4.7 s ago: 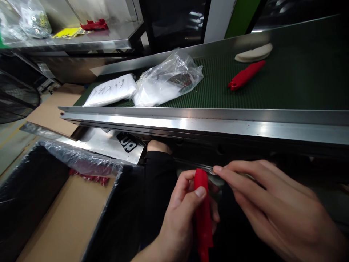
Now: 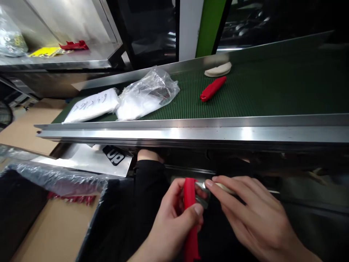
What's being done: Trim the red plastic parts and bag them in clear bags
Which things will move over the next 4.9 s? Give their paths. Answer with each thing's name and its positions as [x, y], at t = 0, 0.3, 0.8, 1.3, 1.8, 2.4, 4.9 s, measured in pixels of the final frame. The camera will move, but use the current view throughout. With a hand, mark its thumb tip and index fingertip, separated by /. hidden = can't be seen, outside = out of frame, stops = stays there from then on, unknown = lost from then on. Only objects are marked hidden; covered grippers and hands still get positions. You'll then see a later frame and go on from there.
red plastic part: [190, 218] [196, 218] [193, 217] [193, 217] [192, 221] [189, 223] [193, 81]
left hand: [205, 201]/[200, 191] [213, 215]/[209, 203] [210, 205]/[203, 194] [211, 208]/[204, 196] [209, 211]/[205, 200] [200, 212]/[205, 200] [197, 85]/[196, 75]
right hand: [228, 200]/[209, 186] [231, 197]/[215, 183] [230, 202]/[212, 188] [231, 202]/[214, 190] [235, 204]/[220, 193] [228, 204]/[213, 192] unknown

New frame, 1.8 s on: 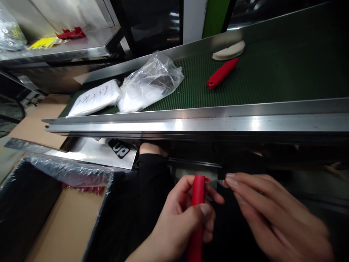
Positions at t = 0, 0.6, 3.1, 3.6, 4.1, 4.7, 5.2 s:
red plastic part: [197, 215] [193, 217] [199, 64] [194, 85] stops
red plastic part: [222, 74] [222, 74] [222, 74] [230, 60] [188, 180] [187, 208] [189, 211]
cream-handled trimming knife: [250, 188] [247, 192] hidden hidden [263, 183] [228, 177] [229, 178]
left hand: [216, 206]/[211, 194] [206, 207]/[212, 194] [204, 68]/[202, 57] [233, 62]/[233, 45] [186, 159]/[191, 148] [184, 185]/[191, 175] [183, 184]/[192, 176]
right hand: [244, 199]/[229, 188] [236, 199]/[220, 187] unknown

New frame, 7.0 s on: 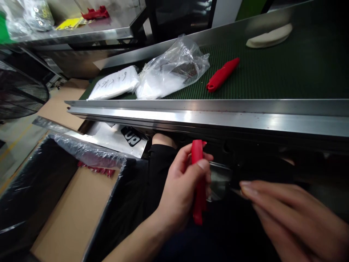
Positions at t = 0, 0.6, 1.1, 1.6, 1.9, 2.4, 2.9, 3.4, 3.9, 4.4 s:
red plastic part: [198, 182] [206, 202] [207, 209] [208, 211] [216, 216] [201, 228] [198, 226] [195, 223] [193, 224] [193, 181]
cream-handled trimming knife: [263, 202] [271, 176] [282, 182] [280, 187] [287, 179] [279, 181] [277, 179] [277, 178] [275, 179] [253, 202]
left hand: [207, 160]/[206, 149] [229, 189]/[217, 172] [233, 200]/[226, 184] [232, 202]/[234, 196] [233, 223]/[245, 201] [204, 195]/[240, 206] [209, 208]/[256, 230] [201, 190]/[254, 212] [201, 196]/[255, 220] [185, 154]/[203, 149]

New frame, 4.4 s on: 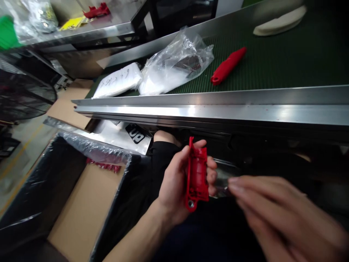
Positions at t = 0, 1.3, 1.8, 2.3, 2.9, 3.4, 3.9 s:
red plastic part: [197, 175] [171, 158] [177, 164] [174, 164] [169, 165] [177, 161] hidden
cream-handled trimming knife: [259, 194] hidden [290, 78] stops
small clear plastic bag: hidden hidden [171, 76] [167, 95] [183, 174] [197, 168] [200, 171]
left hand: [188, 148]/[207, 143] [161, 137]/[174, 130] [173, 153]/[183, 155] unknown

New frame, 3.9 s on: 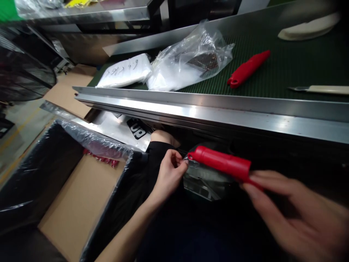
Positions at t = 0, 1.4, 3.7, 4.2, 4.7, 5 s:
red plastic part: [249, 69] [249, 69] [170, 132] [174, 151] [177, 169] [187, 174]
small clear plastic bag: [206, 177] [178, 162] hidden hidden hidden hidden
small clear plastic bag: hidden hidden hidden [177, 80] [210, 87] [211, 162]
left hand: [189, 160]/[182, 159] [197, 191]/[198, 183] [147, 170]/[137, 153] unknown

